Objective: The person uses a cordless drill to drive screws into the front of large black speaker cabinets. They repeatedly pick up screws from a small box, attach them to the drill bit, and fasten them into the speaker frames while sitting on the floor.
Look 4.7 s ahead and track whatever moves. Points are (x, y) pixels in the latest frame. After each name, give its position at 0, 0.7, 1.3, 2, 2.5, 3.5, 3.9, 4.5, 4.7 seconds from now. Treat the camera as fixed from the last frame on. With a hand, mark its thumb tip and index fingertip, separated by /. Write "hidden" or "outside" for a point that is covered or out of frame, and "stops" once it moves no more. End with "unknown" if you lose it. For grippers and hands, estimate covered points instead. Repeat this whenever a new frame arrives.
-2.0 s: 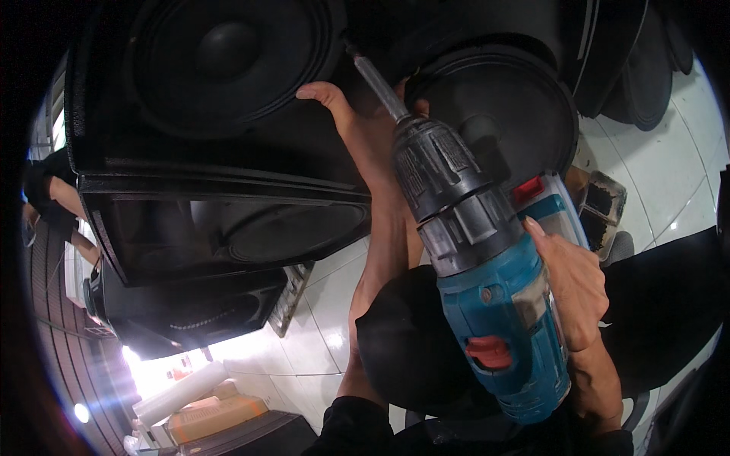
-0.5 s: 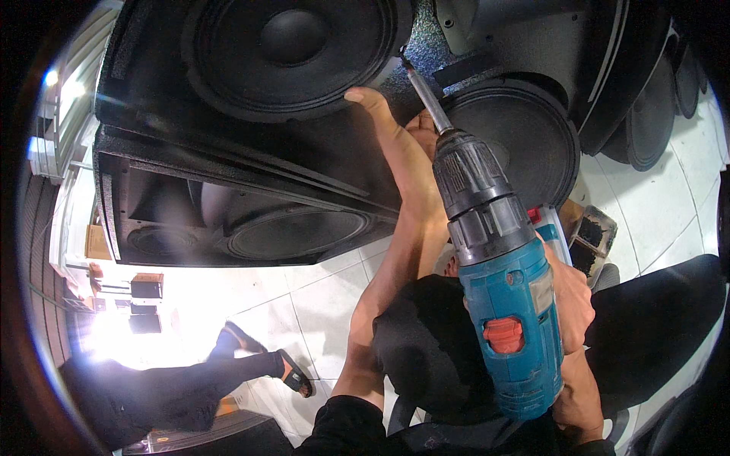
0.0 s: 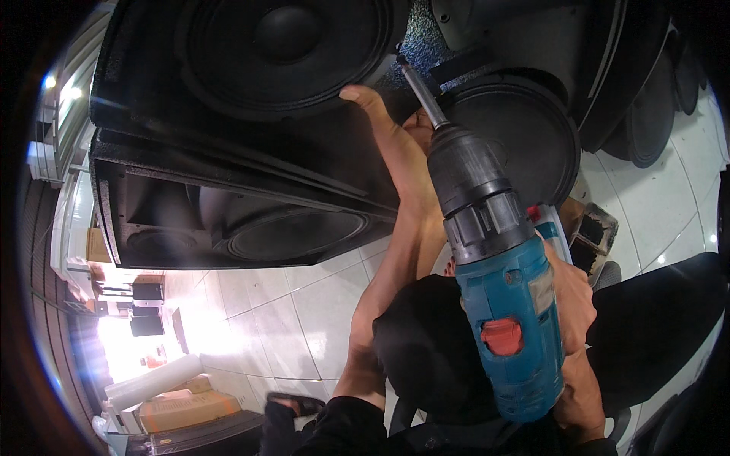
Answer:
teal cordless drill: (500, 271) (494, 256) (468, 269) (541, 320) hidden (676, 335) stops
left hand: (348, 95)/(407, 76) (336, 99)/(399, 75) (335, 108)/(422, 119) (336, 108)/(385, 87) (530, 157)/(525, 162) (578, 263)/(576, 261) (570, 261)/(576, 258) (580, 256)/(586, 250) (584, 257)/(588, 254)
right hand: (508, 286)/(525, 232) (497, 276)/(521, 219) (490, 276)/(510, 218) (548, 322)/(575, 302) unknown

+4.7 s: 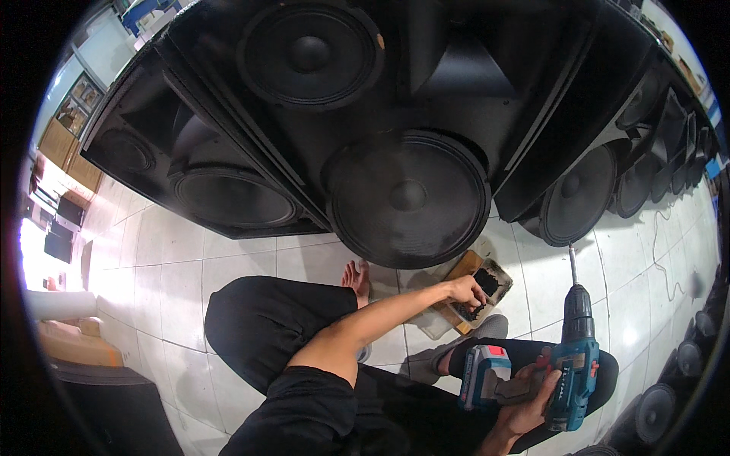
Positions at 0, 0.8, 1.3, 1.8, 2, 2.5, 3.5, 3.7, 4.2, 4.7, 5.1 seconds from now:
teal cordless drill: (557, 366) (551, 372) (549, 373) (543, 368) (542, 365) (536, 362) (522, 343) (499, 307) (476, 227) (475, 213) (504, 221)
small black screw: hidden hidden hidden (518, 244) (528, 218) (505, 189) (451, 127) (404, 66) (384, 14) (387, 15) (390, 14)
left hand: (478, 306)/(483, 304) (486, 290)/(489, 296) (485, 283)/(474, 289) (513, 238)/(518, 241) (537, 193)/(537, 208) (498, 169)/(506, 195) (431, 105)/(453, 130) (381, 58)/(414, 82) (362, 21)/(390, 22) (368, 10)/(403, 20) (370, 14)/(400, 20)
right hand: (555, 371)/(555, 357) (546, 379)/(549, 361) (540, 377)/(553, 361) (526, 376)/(537, 356) (514, 382)/(530, 355) (505, 386)/(515, 361) (463, 368)/(495, 334) (466, 328)/(508, 304) (448, 257)/(478, 204) (449, 239)/(488, 176) (443, 247)/(493, 219)

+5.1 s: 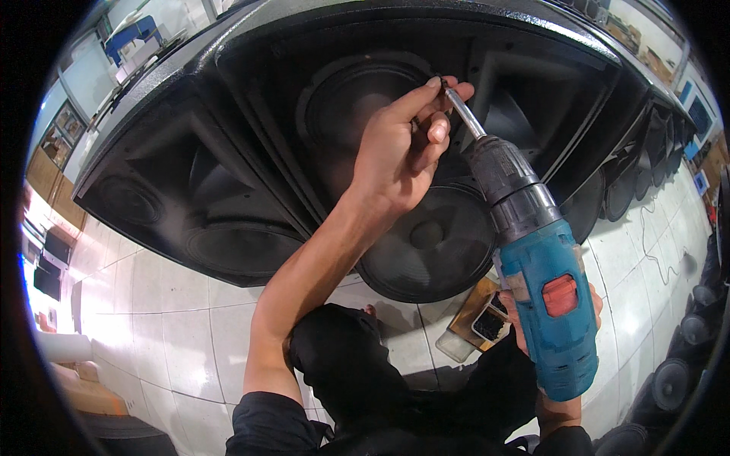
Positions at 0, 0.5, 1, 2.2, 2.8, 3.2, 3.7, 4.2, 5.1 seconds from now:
teal cordless drill: (541, 264) (541, 266) (520, 263) (528, 260) (524, 243) (524, 239) (539, 330) (559, 313) (544, 319)
left hand: (433, 84)/(454, 89) (431, 85)/(453, 91) (426, 85)/(449, 88) (426, 79)/(455, 87) (430, 119)/(448, 140) (432, 139)/(443, 154) (443, 119)/(474, 140) (479, 172)/(507, 177) (487, 188)/(506, 178)
right hand: (494, 291)/(532, 263) (494, 294)/(535, 261) (496, 289)/(526, 245) (487, 291)/(527, 257) (490, 267)/(526, 223) (511, 253)/(540, 202) (506, 336)/(539, 305) (591, 318)/(548, 297) (587, 291)/(544, 275)

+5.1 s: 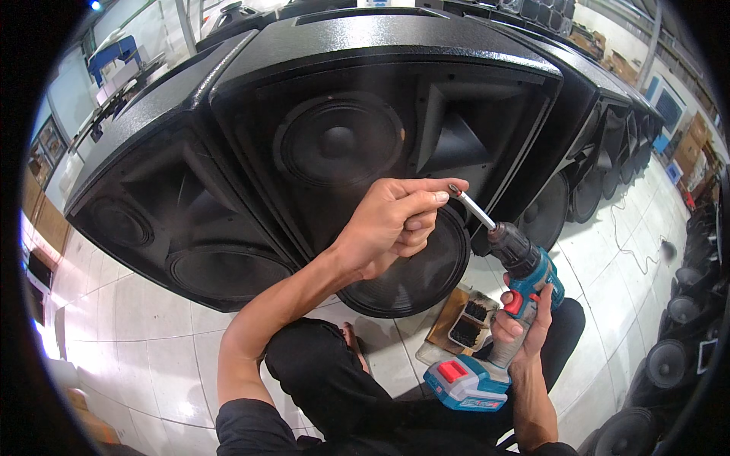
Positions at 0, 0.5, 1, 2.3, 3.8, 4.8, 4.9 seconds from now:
teal cordless drill: (513, 315) (508, 321) (508, 322) (508, 323) (515, 332) (525, 314) (524, 314)
left hand: (440, 198)/(459, 190) (440, 196)/(456, 188) (441, 194)/(455, 189) (445, 200)/(449, 196) (426, 197)/(445, 202) stops
right hand: (552, 285)/(508, 275) (541, 281)/(498, 279) (539, 283)/(497, 281) (544, 288)/(499, 283) (484, 361)/(499, 341) (558, 318)/(510, 304) (558, 312)/(512, 300)

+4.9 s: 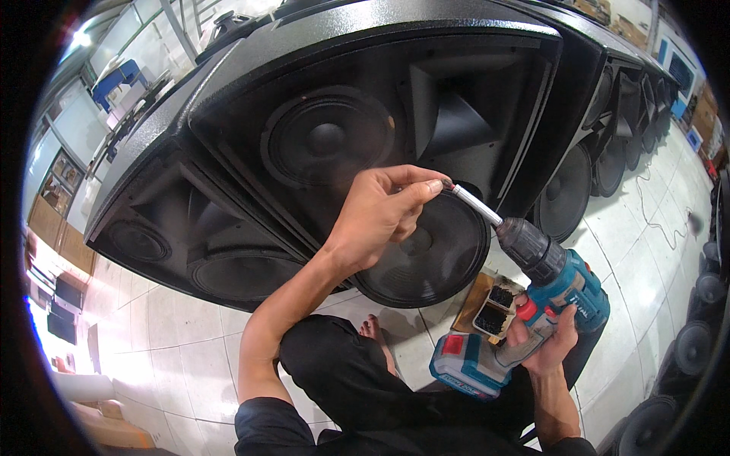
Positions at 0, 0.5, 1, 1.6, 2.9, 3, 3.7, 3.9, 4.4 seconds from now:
teal cordless drill: (542, 306) (534, 311) (533, 314) (535, 314) (535, 316) (535, 316) (538, 304) (543, 304) (507, 344)
left hand: (433, 189)/(442, 186) (437, 187)/(442, 188) (436, 190)/(439, 188) (430, 187)/(440, 190) (425, 189)/(437, 197) (424, 189)/(438, 197) (423, 218)/(427, 222) (425, 234)/(432, 232) (418, 192)/(424, 192)
right hand: (578, 303)/(529, 290) (578, 281)/(526, 271) (575, 281)/(525, 275) (578, 283)/(524, 275) (579, 290)/(527, 277) (579, 291)/(528, 278) (578, 287)/(529, 275) (542, 329)/(523, 299) (480, 362)/(502, 348)

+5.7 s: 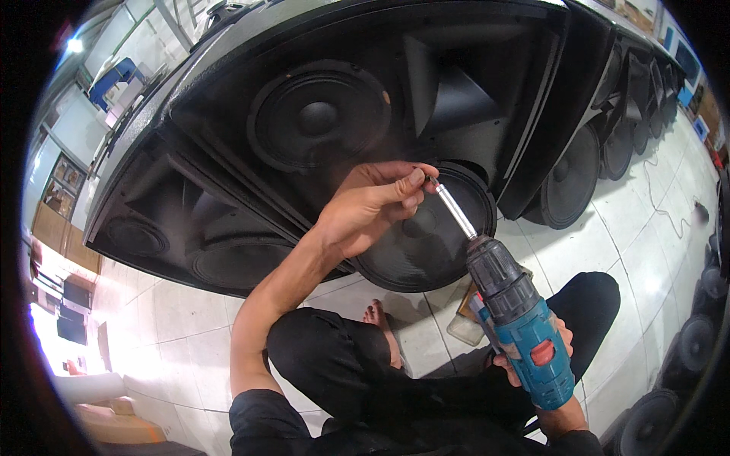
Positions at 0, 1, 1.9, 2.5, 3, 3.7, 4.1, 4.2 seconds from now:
teal cordless drill: (522, 326) (521, 324) (385, 288) (388, 272) (380, 267) (332, 252) (322, 253) (356, 220)
small black screw: (428, 177) (395, 159) (272, 116) (270, 108) (266, 105) (234, 114) hidden hidden
left hand: (419, 178)/(434, 177) (386, 157)/(413, 170) (264, 123)/(284, 115) (261, 116)/(284, 103) (217, 145)/(334, 158) (238, 189)/(357, 200) (344, 246)/(313, 186) (351, 230)/(325, 178)
right hand: (482, 354)/(509, 332) (479, 361)/(498, 340) (373, 311)/(386, 265) (375, 303)/(387, 241) (369, 297)/(375, 239) (339, 287)/(334, 217) (327, 263)/(327, 206) (290, 262)/(295, 200)

